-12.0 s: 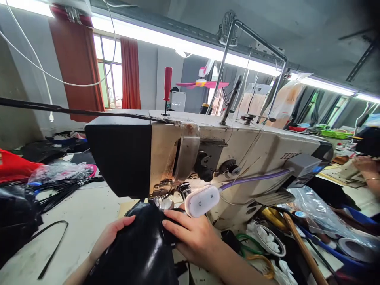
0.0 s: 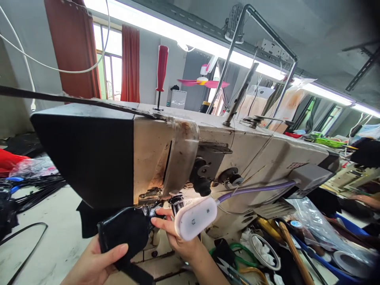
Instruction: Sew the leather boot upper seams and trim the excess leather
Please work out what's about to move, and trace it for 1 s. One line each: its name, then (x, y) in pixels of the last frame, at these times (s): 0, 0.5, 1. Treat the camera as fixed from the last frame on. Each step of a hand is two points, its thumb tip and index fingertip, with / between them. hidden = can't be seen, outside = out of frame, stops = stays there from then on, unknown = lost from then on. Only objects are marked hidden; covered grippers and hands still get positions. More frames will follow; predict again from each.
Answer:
black leather boot upper: (123, 231) (125, 221) (130, 225)
left hand: (130, 235)/(131, 225) (132, 221)/(130, 216) (130, 219)/(131, 211)
right hand: (167, 222)/(153, 220) (168, 215)/(153, 208) (156, 242)/(145, 233)

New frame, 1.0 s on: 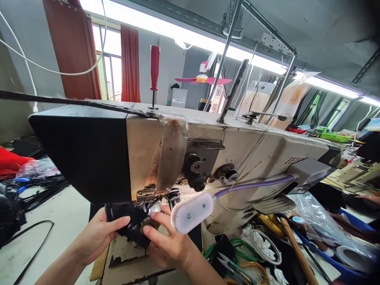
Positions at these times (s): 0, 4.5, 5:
black leather boot upper: (131, 222) (122, 261) (119, 254)
right hand: (156, 238)/(145, 229) (153, 242)/(157, 252) (148, 232)/(152, 247)

